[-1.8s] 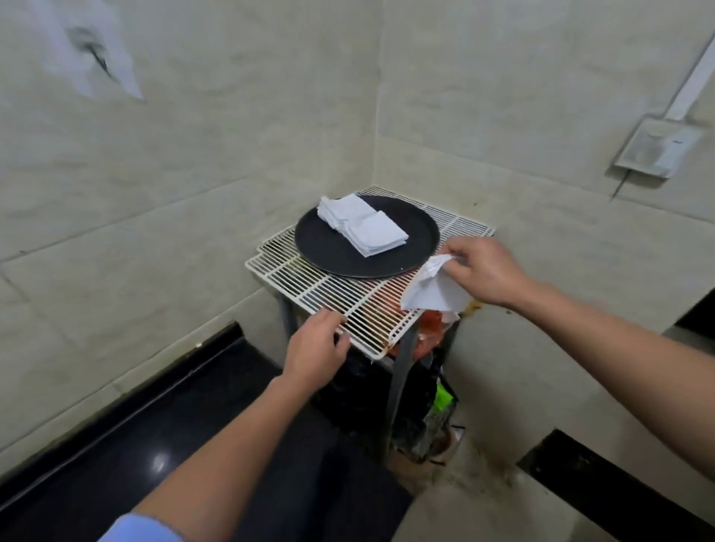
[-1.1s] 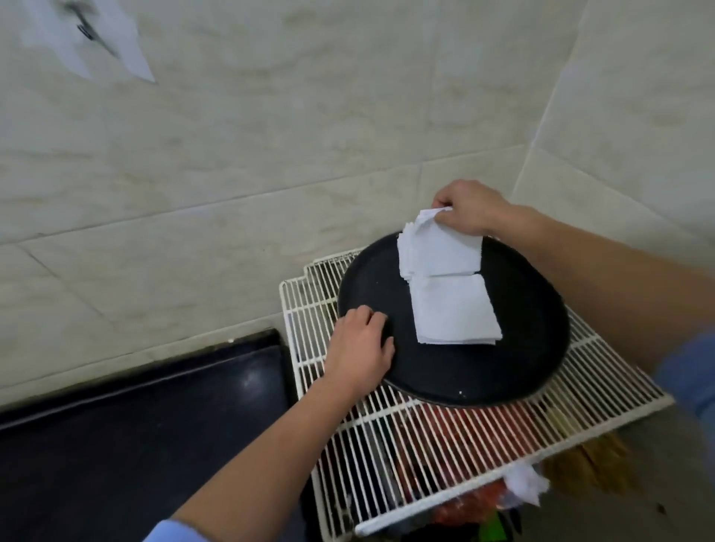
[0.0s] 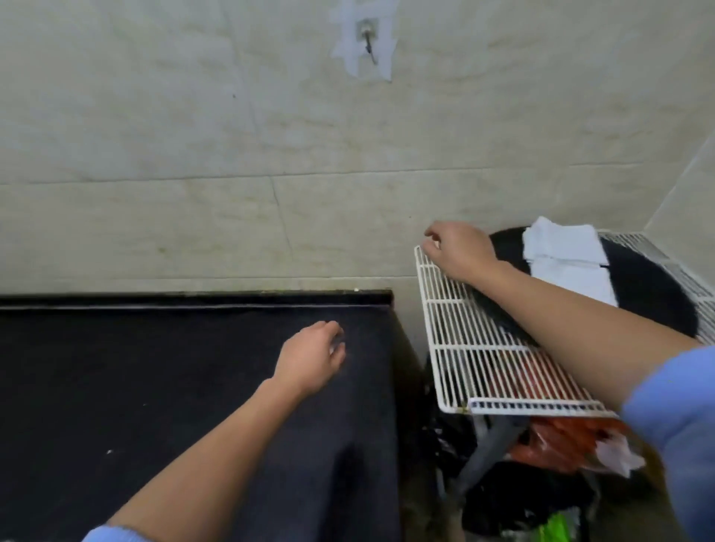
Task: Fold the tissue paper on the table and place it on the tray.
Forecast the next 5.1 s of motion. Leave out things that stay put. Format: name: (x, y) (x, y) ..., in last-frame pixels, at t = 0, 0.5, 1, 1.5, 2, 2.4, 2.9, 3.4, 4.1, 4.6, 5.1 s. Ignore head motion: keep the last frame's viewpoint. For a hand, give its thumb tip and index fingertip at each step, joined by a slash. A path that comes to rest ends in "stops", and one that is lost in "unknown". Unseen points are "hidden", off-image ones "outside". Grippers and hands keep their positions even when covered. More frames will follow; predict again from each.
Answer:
left hand: (343, 342)/(341, 334) outside outside unknown
right hand: (426, 241)/(428, 231) (40, 456)/(53, 443) outside outside unknown

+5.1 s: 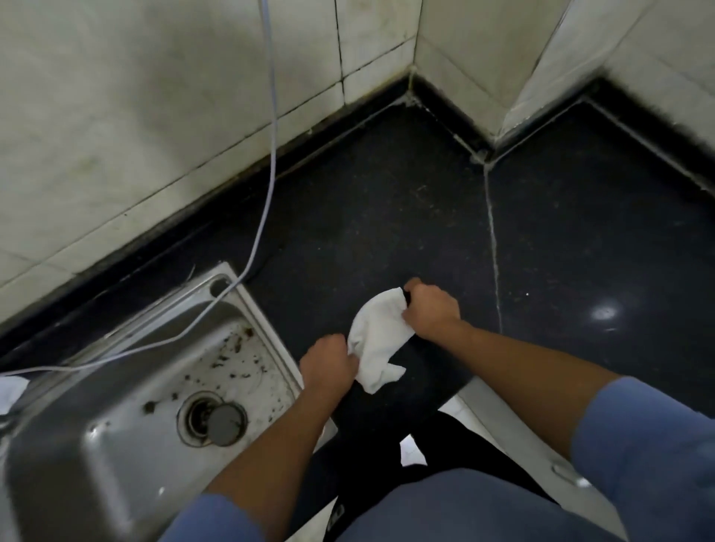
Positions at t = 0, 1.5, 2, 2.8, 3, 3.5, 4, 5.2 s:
white tissue paper: (379, 336) (376, 307) (376, 310) (386, 310) (386, 309) (384, 310) (384, 308) (358, 319)
left hand: (352, 352)/(342, 355) (340, 339)/(328, 335) (392, 375)/(378, 363) (326, 306)/(327, 305) (326, 304)/(316, 296) (342, 360)/(336, 367) (342, 342)/(340, 322) (340, 341)/(332, 306)
right hand: (407, 308)/(408, 293) (433, 298)/(432, 284) (452, 350)/(455, 343) (429, 270)/(426, 267) (431, 269)/(433, 256) (446, 310)/(447, 311) (427, 288)/(434, 286) (381, 324)/(369, 290)

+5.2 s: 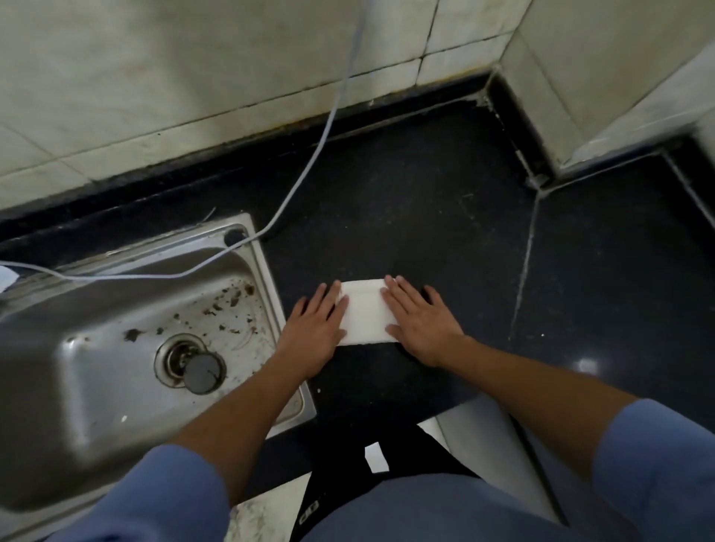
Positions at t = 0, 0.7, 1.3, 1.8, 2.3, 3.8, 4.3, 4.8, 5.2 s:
white tissue paper: (366, 311) (366, 319) (443, 372) outside outside hidden hidden hidden hidden
left hand: (343, 327)/(344, 290) (298, 405)/(287, 386) (324, 369)/(320, 352) (536, 534)/(521, 511) outside unknown
right hand: (389, 323)/(386, 285) (367, 308)/(367, 285) (424, 342)/(446, 341) outside outside unknown

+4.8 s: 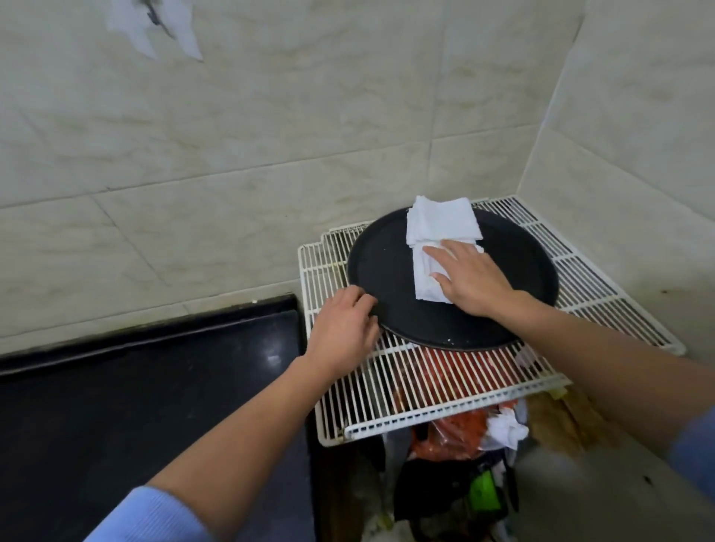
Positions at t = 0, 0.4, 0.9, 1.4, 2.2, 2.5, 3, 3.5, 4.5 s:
white tissue paper: (445, 272) (431, 304) hidden hidden hidden hidden hidden hidden hidden
left hand: (374, 317)/(374, 303) (164, 451)/(167, 438) outside unknown
right hand: (436, 271)/(430, 245) (252, 348)/(251, 330) outside outside unknown

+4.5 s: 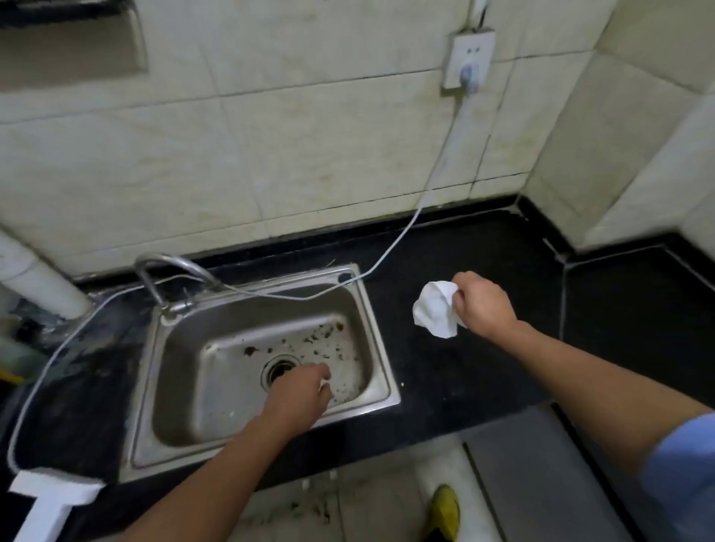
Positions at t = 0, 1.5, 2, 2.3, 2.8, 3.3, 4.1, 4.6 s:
white tissue paper: (438, 308) (476, 324) (470, 321) (477, 324) (482, 333) (483, 328) (489, 334) (487, 328)
left hand: (329, 379)/(331, 372) (438, 298)/(437, 293) (454, 331)/(454, 327) (450, 371)/(452, 363) (456, 368)/(456, 361) (483, 379)/(469, 365) (446, 312)/(445, 314) (457, 341)/(452, 343)
right hand: (460, 290)/(458, 297) (523, 308)/(527, 306) (510, 319)/(517, 310) (518, 322)/(529, 326) (516, 314)/(511, 305) (529, 382)/(532, 378) (533, 310)/(526, 310) (512, 340)/(509, 344)

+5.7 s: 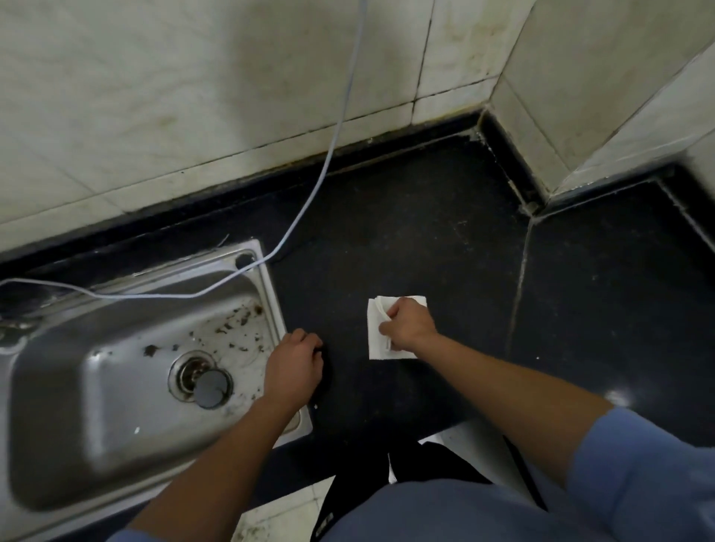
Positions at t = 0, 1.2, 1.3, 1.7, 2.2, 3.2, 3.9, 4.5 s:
white tissue paper: (394, 327) (397, 331) (397, 333) (417, 326) outside hidden hidden hidden
left hand: (317, 353)/(318, 347) (329, 391)/(327, 363) (321, 389)/(319, 366) (326, 354)/(326, 342) (480, 477)/(482, 460) unknown
right hand: (384, 328)/(386, 324) (397, 318)/(397, 301) (395, 323)/(394, 308) (422, 335)/(422, 324) outside unknown

